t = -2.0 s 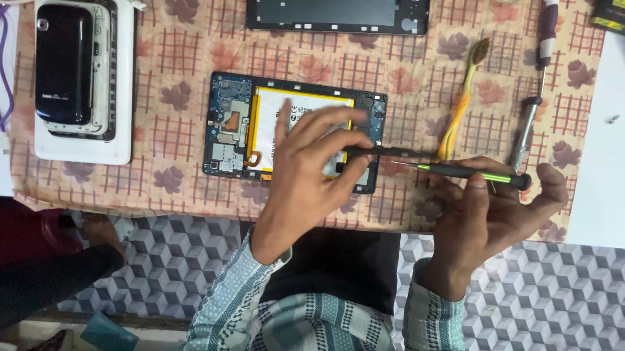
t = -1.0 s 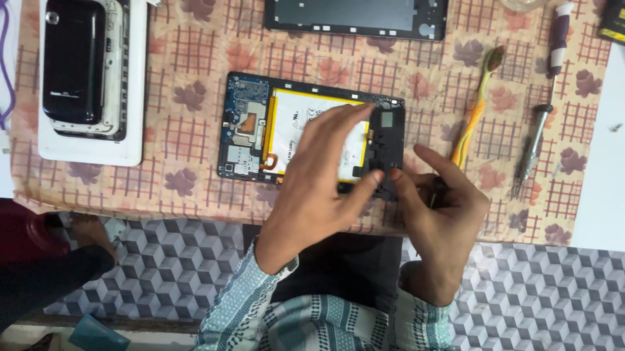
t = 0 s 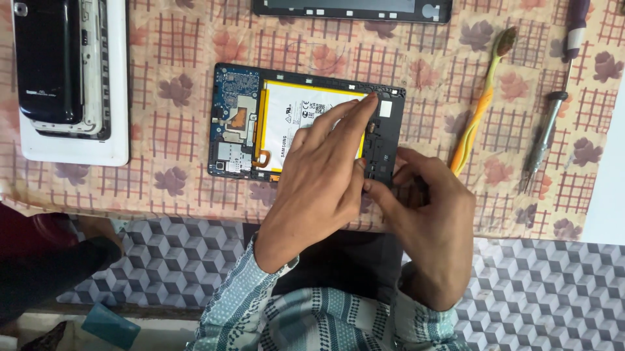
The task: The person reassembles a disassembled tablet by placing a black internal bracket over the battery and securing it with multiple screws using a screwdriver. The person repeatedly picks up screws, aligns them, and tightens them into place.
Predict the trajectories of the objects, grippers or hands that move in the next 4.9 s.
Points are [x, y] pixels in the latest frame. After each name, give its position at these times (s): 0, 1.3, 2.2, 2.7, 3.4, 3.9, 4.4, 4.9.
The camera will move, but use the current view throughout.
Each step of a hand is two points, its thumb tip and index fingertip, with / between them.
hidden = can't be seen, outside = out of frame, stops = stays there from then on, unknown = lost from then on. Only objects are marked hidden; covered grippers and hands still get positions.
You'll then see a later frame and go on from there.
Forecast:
black plastic tablet bracket: [384, 141] [416, 162] [450, 211] [445, 211] [444, 210] [447, 201] stops
black and green screwdriver: [420, 187] [473, 179] [477, 193] [479, 200] [477, 201] [469, 214] [460, 229] [457, 229]
left hand: [355, 164]/[367, 95] [376, 188]/[375, 171] [363, 155]/[390, 123] [365, 157]/[385, 124] [360, 156]/[377, 123] [361, 160]/[386, 122] [357, 164]/[378, 122] [359, 164]/[388, 128]
right hand: [370, 183]/[399, 151] [423, 170]/[450, 130] [469, 203]/[470, 179] [460, 204]/[463, 179] [460, 203]/[460, 179] [467, 176]/[462, 148] stops

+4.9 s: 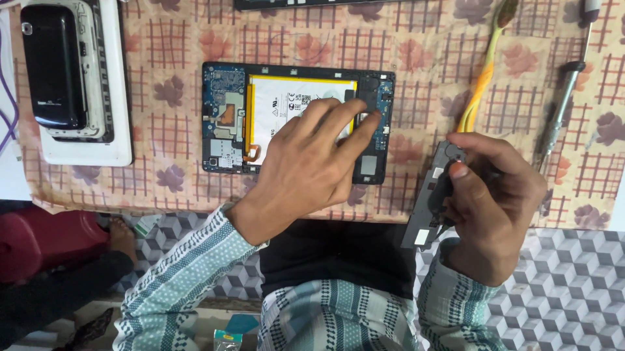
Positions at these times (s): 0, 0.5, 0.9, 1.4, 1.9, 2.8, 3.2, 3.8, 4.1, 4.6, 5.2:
black plastic tablet bracket: [433, 195] [409, 170] [393, 132] [383, 134] [405, 134] [384, 137] [385, 136] [385, 134] stops
black and green screwdriver: [444, 224] [449, 227] [454, 124] [445, 182] [455, 186] [434, 172] [435, 167] [440, 164] stops
left hand: [342, 157]/[368, 118] [332, 146]/[338, 86] [363, 191]/[345, 123] [351, 191]/[345, 122] [351, 197]/[350, 124] [346, 175]/[354, 150] [348, 178]/[355, 160] [347, 182]/[353, 166] [346, 180]/[352, 172] [361, 188]/[353, 126] [364, 177]/[361, 150]
right hand: [454, 163]/[453, 138] [440, 151]/[444, 121] [403, 111]/[417, 78] [399, 167]/[411, 135] [413, 171]/[423, 146] [384, 172]/[397, 150] [389, 174]/[400, 149] [397, 173]/[402, 148] [399, 173]/[407, 147] stops

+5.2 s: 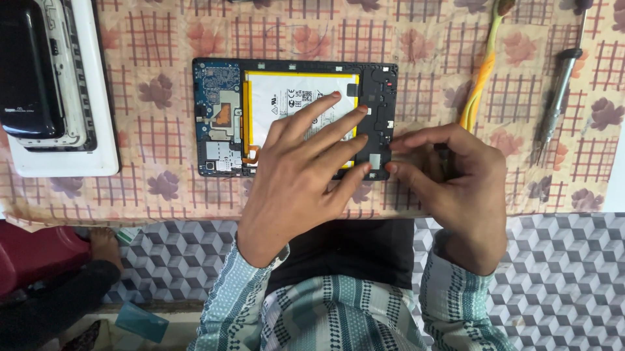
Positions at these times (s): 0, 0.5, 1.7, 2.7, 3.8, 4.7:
black plastic tablet bracket: [377, 122] [373, 124] [385, 98] [381, 122] stops
black and green screwdriver: [442, 156] [415, 144] [413, 138] [484, 142] [484, 115] [451, 133]
left hand: [367, 170]/[361, 142] [355, 167]/[358, 129] [374, 134]/[368, 55] [358, 147]/[377, 66] [369, 150]/[327, 59] [370, 149]/[343, 67]
right hand: [394, 165]/[407, 140] [388, 135]/[420, 68] [392, 126]/[424, 73] [472, 166]/[512, 92] [475, 99]/[562, 92] [431, 117]/[476, 132]

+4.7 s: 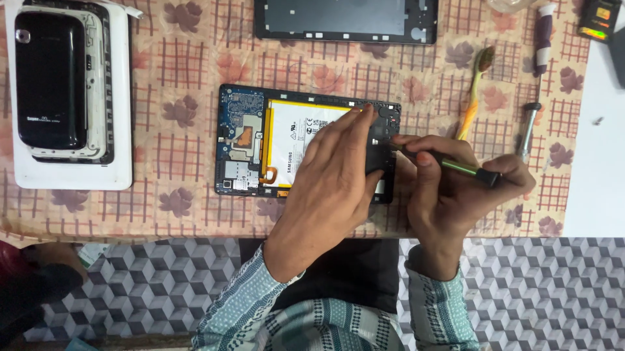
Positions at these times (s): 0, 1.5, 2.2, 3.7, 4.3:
black and green screwdriver: [447, 162] outside outside [456, 186] [456, 186]
left hand: [377, 174]/[366, 106] [368, 173]/[382, 121] [367, 172]/[383, 121] [383, 180]/[389, 138] [384, 178]/[389, 133]
right hand: [429, 149]/[468, 161] outside outside [472, 186]/[463, 185] [472, 185]/[460, 183]

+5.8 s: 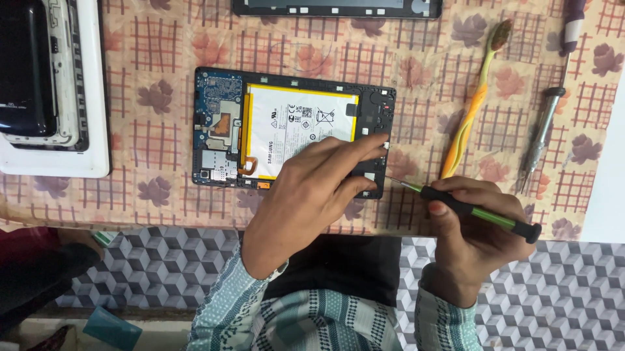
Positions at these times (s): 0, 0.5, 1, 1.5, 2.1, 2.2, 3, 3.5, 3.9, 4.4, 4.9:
black and green screwdriver: [467, 209] [464, 212] [449, 225] [442, 227] [438, 231] [438, 232] [436, 237] [436, 237] [434, 235] [435, 235] [433, 219]
left hand: [373, 187]/[381, 133] [368, 180]/[373, 130] [366, 182]/[378, 129] [363, 182]/[373, 133] [363, 182]/[373, 136] [362, 181]/[372, 136] [362, 184]/[371, 139] stops
right hand: [432, 198]/[458, 200] [431, 201]/[464, 201] [416, 211]/[451, 214] [410, 211]/[438, 213] [406, 214]/[433, 215] [405, 217]/[433, 215] [406, 220]/[427, 221] [407, 221]/[429, 221] [405, 219]/[426, 220] [405, 221]/[428, 220] [400, 205]/[445, 200]

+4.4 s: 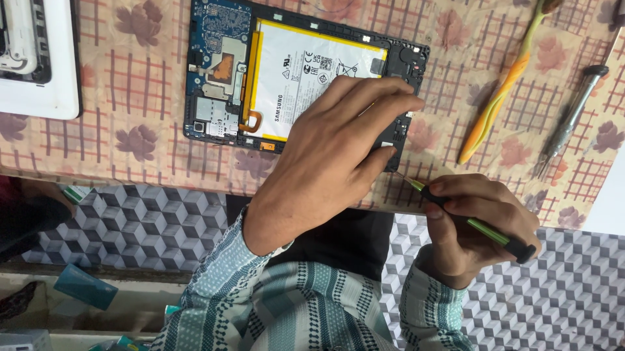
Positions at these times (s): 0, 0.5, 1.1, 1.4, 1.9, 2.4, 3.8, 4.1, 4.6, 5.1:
black and green screwdriver: [466, 217] [475, 200] [451, 188] [452, 184] [474, 175] [473, 177] [500, 164] [453, 176] [461, 180] [399, 210]
left hand: [386, 149]/[409, 100] [387, 152]/[410, 103] [380, 154]/[410, 116] [374, 151]/[411, 108] [235, 297]/[105, 186] [278, 262]/[44, 211] [196, 265]/[210, 213] [348, 172]/[378, 110] [384, 165]/[399, 130] [362, 176]/[388, 140]
right hand: [434, 199]/[458, 200] [434, 181]/[494, 179] [426, 191]/[500, 178] [423, 186]/[528, 167] [445, 175]/[471, 170] [435, 176]/[441, 169] [458, 176]/[471, 149] [434, 220]/[411, 190] [521, 210]/[542, 162] [384, 204]/[391, 172]

